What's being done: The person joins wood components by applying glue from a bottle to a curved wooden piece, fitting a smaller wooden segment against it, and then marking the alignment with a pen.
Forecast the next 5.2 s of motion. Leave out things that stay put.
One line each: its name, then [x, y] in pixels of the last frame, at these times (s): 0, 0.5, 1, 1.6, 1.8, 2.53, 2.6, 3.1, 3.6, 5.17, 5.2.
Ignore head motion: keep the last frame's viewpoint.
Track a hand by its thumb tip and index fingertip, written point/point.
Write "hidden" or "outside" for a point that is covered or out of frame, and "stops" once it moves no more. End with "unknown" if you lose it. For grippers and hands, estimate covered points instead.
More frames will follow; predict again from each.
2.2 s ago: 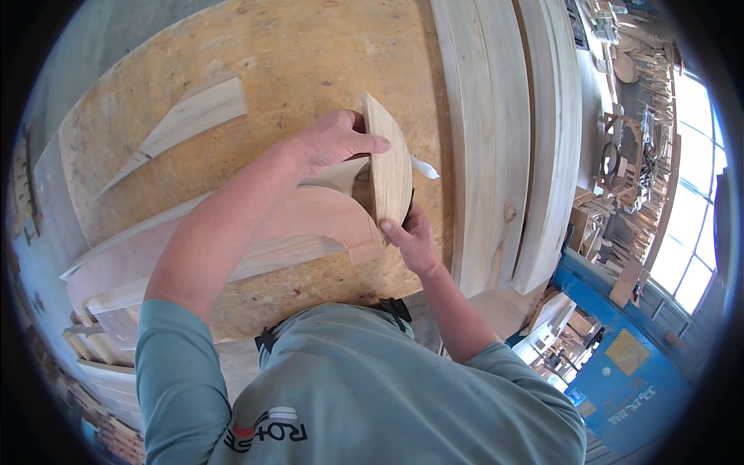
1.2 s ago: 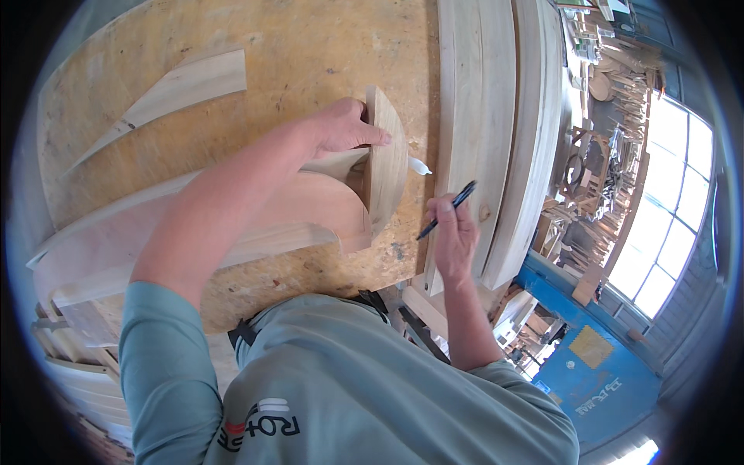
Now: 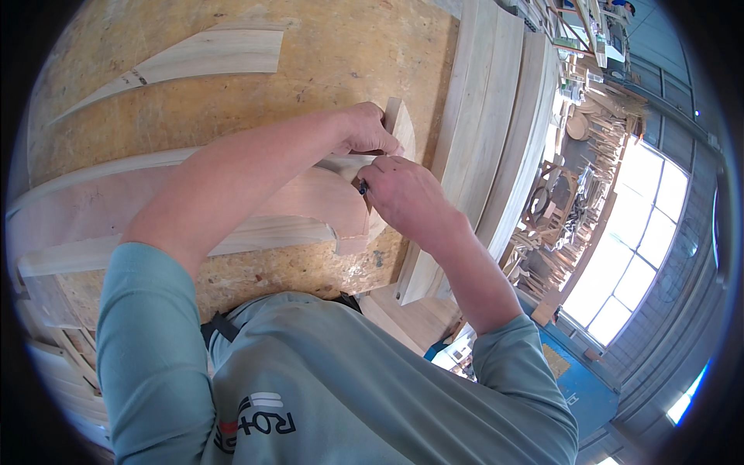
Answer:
small half-moon wooden block: [400, 145] [392, 175] [402, 156] [404, 140] [406, 140] [401, 135] [401, 136] [393, 163] [391, 170] [368, 160] [367, 162]
black pen: [364, 187] [416, 160] [359, 198] [373, 171] [369, 180] [393, 169] [396, 170] [403, 187] [387, 226] hidden hidden
left hand: [402, 155]/[392, 138] [398, 158]/[391, 141] [400, 155]/[392, 141] [401, 157]/[394, 143] [402, 156]/[395, 143] [401, 157]/[387, 142] [403, 157]/[390, 142] [401, 157]/[392, 141] [398, 152]/[385, 137] [365, 151]/[356, 133] [361, 151]/[354, 133]
right hand: [372, 189]/[371, 183] [400, 172]/[400, 163] [370, 199]/[365, 190] [369, 182]/[373, 178] [367, 188]/[369, 182] [392, 175]/[388, 165] [390, 179]/[384, 170] [393, 187]/[398, 181] [388, 230]/[394, 229] [365, 219]/[386, 188] [366, 218]/[387, 187]

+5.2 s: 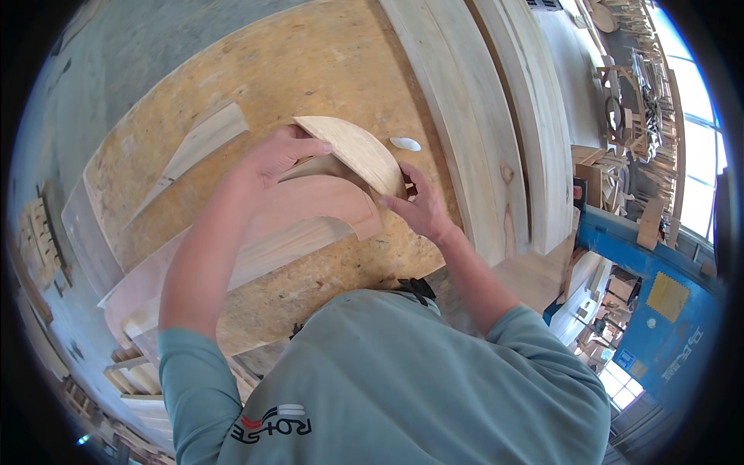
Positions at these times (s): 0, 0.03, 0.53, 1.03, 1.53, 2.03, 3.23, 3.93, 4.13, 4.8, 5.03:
small half-moon wooden block: [355, 151] [354, 153] [340, 149] [391, 187] [347, 160] [350, 170] [357, 166] [353, 164] [351, 165] [350, 167] [346, 170]
long curved pinkish plywood template: [253, 215] [253, 215] [253, 215] [253, 215] [242, 220] [242, 220] [233, 230] [219, 237] [219, 237] [223, 237] [226, 248]
left hand: [332, 146]/[333, 135] [329, 148]/[330, 136] [309, 149]/[310, 134] [350, 214]/[351, 208] [345, 230]/[331, 226] [351, 239]/[340, 238] [352, 234]/[342, 227] [287, 210]/[291, 211] [288, 214]/[293, 219] [258, 238]/[238, 197] [259, 249]/[240, 206]
right hand: [383, 201]/[397, 166] [383, 200]/[396, 164] [377, 197]/[389, 156] [410, 241]/[419, 208] [374, 210]/[386, 179] [376, 213]/[378, 179] [393, 195]/[385, 176] stops

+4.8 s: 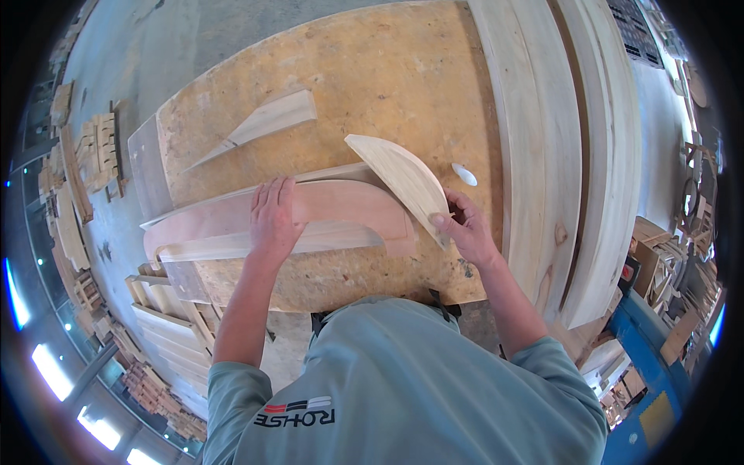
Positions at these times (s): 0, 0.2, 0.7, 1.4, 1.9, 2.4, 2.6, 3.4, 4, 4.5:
small half-moon wooden block: [405, 180] [400, 182] [380, 176] [371, 254] [377, 263] [383, 268] [377, 266] [383, 259] [384, 260] [377, 259]
long curved pinkish plywood template: [267, 209] [267, 219] [270, 219] [280, 261] [284, 265] [281, 265] [275, 272] [282, 272] [288, 270] [284, 274]
left hand: [300, 218]/[291, 177] [298, 228]/[290, 187] [297, 229]/[287, 188] [319, 278]/[318, 244] [317, 286]/[323, 257] [318, 278]/[323, 248] [314, 284]/[319, 256] [326, 281]/[329, 248] [320, 280]/[321, 250] [314, 281]/[312, 249]
right hand: [435, 216]/[438, 192] [433, 218]/[437, 194] [421, 207]/[422, 181] [406, 281]/[404, 262] [402, 287]/[403, 270] [386, 311]/[409, 288] [381, 315]/[408, 291] [393, 305]/[423, 281] [416, 293]/[415, 285] [410, 292]/[406, 286]

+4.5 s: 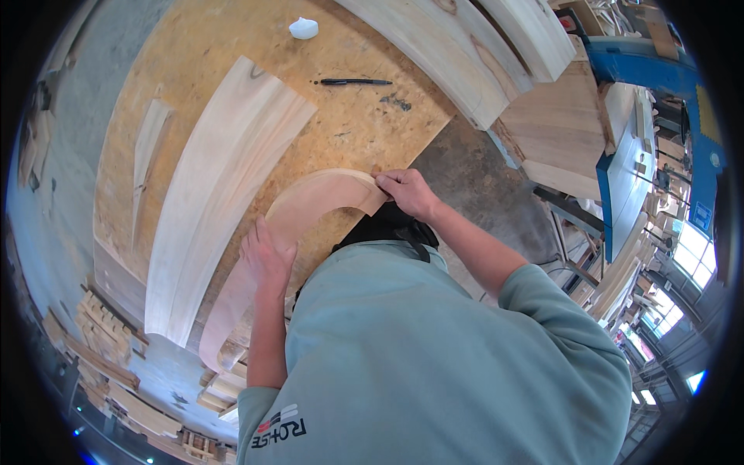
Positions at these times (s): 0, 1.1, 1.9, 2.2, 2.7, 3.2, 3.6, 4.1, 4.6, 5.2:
left hand: [291, 245]/[260, 215] [297, 246]/[261, 219] [295, 246]/[261, 223] [291, 247]/[259, 222] [289, 246]/[256, 222] [287, 248]/[254, 224] [288, 249]/[255, 223] [292, 245]/[258, 219] [293, 242]/[261, 221] [310, 242]/[288, 211]

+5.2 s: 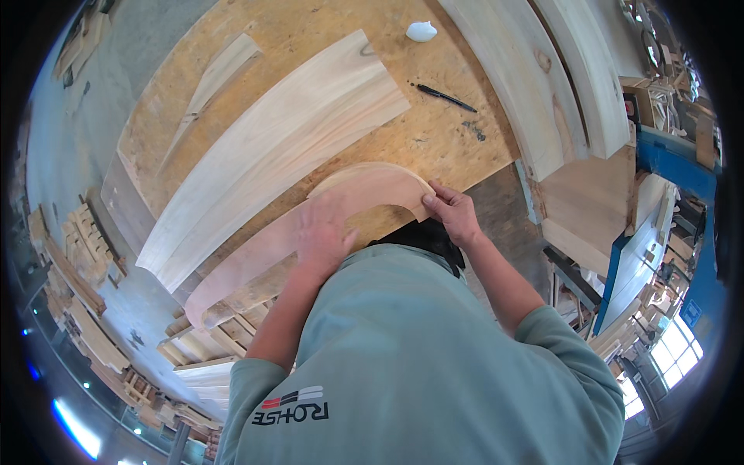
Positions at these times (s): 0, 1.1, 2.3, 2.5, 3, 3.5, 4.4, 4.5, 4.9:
long curved pinkish plywood template: [282, 234] [275, 242] [288, 235] [292, 232] [295, 225] [292, 227] [270, 240] [268, 240] [242, 198]
black pen: [446, 98] [341, 170] [380, 160] [416, 162] [450, 184] [459, 201] [446, 126] stops
left hand: [350, 230]/[342, 193] [364, 220]/[366, 195] [362, 223]/[367, 196] [359, 227]/[364, 197] [351, 234]/[358, 199] [351, 234]/[358, 198] [296, 248]/[276, 212] [295, 249]/[277, 212] [241, 246]/[213, 209]
right hand: [427, 195]/[429, 184] [339, 177]/[336, 171] [378, 167]/[376, 163] [412, 169]/[411, 165] [438, 188]/[436, 185] [447, 203]/[446, 198] [429, 177]/[426, 165] [426, 176]/[424, 165] [419, 170]/[428, 152]

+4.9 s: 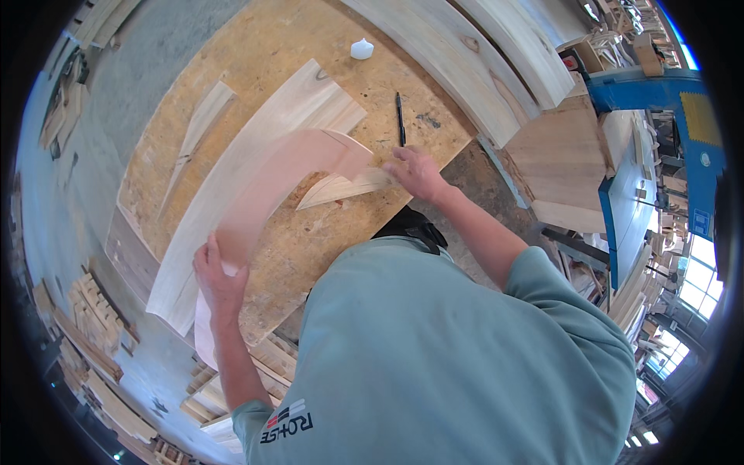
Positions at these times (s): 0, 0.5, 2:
small half-moon wooden block: [344, 187] [343, 182] [546, 259]
long curved pinkish plywood template: [238, 221] [217, 195] hidden
left hand: [242, 266]/[213, 232] [222, 225]/[201, 186] [547, 266]/[544, 259]
right hand: [389, 168]/[395, 152] [373, 194]/[370, 164] [562, 289]/[581, 282]

